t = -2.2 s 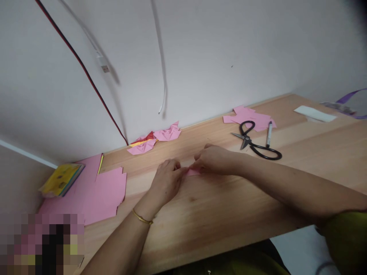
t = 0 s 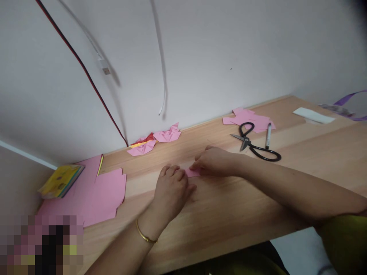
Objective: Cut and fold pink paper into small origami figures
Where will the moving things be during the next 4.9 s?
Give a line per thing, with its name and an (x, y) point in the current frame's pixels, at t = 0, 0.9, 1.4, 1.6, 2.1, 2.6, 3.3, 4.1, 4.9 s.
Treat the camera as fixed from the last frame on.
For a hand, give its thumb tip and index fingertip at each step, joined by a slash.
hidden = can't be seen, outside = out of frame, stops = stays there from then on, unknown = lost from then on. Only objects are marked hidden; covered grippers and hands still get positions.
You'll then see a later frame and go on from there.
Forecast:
small folded pink paper: (192, 173) (194, 173) (193, 173) (195, 173) (193, 176) (189, 176) (189, 173) (180, 168) (181, 167)
left hand: (193, 185)/(188, 181) (198, 191)/(197, 177) (198, 188)/(190, 183) (199, 192)/(192, 176) (199, 190)/(189, 177) (192, 184)/(184, 182) (185, 177)/(184, 172) (180, 171)/(180, 170) (181, 169)/(179, 168)

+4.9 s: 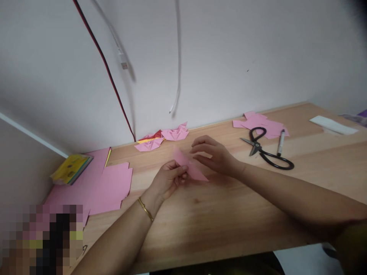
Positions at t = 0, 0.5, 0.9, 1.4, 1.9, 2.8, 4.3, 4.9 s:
small folded pink paper: (189, 166) (189, 163) (186, 161) (185, 159) (186, 160) (185, 157) stops
right hand: (197, 157)/(193, 154) (191, 161)/(194, 166) (196, 170)/(189, 166) (193, 166)/(190, 164) (193, 168)/(189, 159) (192, 160)/(193, 160) stops

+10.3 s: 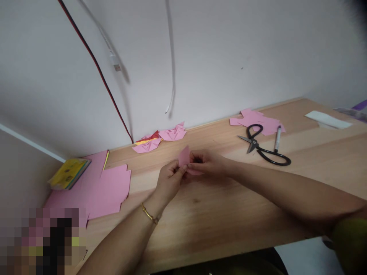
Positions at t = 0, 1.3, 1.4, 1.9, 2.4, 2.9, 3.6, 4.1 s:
small folded pink paper: (186, 160) (189, 161) (191, 162) (192, 169) (192, 170) (188, 166) (192, 173) (193, 174)
left hand: (188, 165)/(189, 171) (187, 165)/(188, 168) (188, 165)/(190, 170) (187, 166)/(189, 170) (186, 164)/(189, 170) (181, 161)/(184, 168) (188, 165)/(190, 172) (188, 167)/(188, 172)
right hand: (188, 167)/(193, 168) (187, 168)/(187, 163) (188, 166)/(187, 162) (190, 168)/(189, 167) (192, 168)/(191, 167) (192, 155)/(188, 155) (190, 164)/(191, 166) (188, 164)/(196, 167)

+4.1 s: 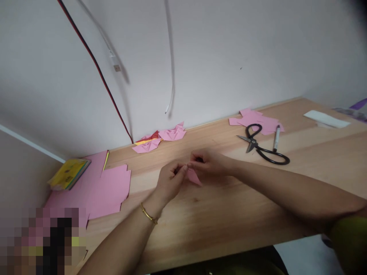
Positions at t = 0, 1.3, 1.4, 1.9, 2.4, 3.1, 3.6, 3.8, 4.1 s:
small folded pink paper: (193, 173) (188, 159) (187, 158) (188, 165) (186, 168) (187, 167) (188, 168) (190, 170) (190, 172)
left hand: (188, 166)/(188, 172) (190, 166)/(189, 170) (188, 165)/(187, 169) (183, 167)/(184, 161) (176, 171)/(185, 164) (181, 167)/(186, 164) (184, 168)/(190, 165) (184, 170)/(190, 167) (182, 171)/(189, 169)
right hand: (188, 164)/(196, 166) (188, 158)/(195, 166) (188, 156)/(195, 165) (190, 166)/(186, 165) (191, 179)/(184, 164) (190, 166)/(189, 164) (191, 166)/(193, 166) stops

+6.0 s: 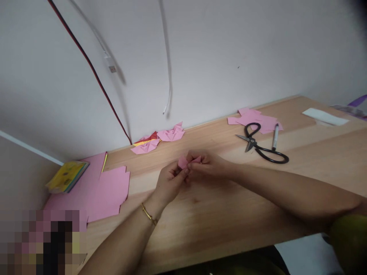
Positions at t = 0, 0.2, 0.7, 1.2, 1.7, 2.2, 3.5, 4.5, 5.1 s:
left hand: (191, 169)/(190, 173) (191, 170)/(191, 170) (191, 170)/(191, 171) (191, 169)/(190, 174) (188, 167)/(187, 171) (188, 166)/(188, 170) (184, 165)/(184, 170) (185, 167)/(185, 173) (187, 172)/(186, 180)
right hand: (189, 167)/(190, 170) (187, 163)/(189, 174) (187, 165)/(189, 168) (187, 163)/(192, 165) (187, 166)/(191, 168) (186, 164)/(189, 168) (186, 167)/(186, 174) (188, 159)/(193, 168) (187, 170)/(189, 169)

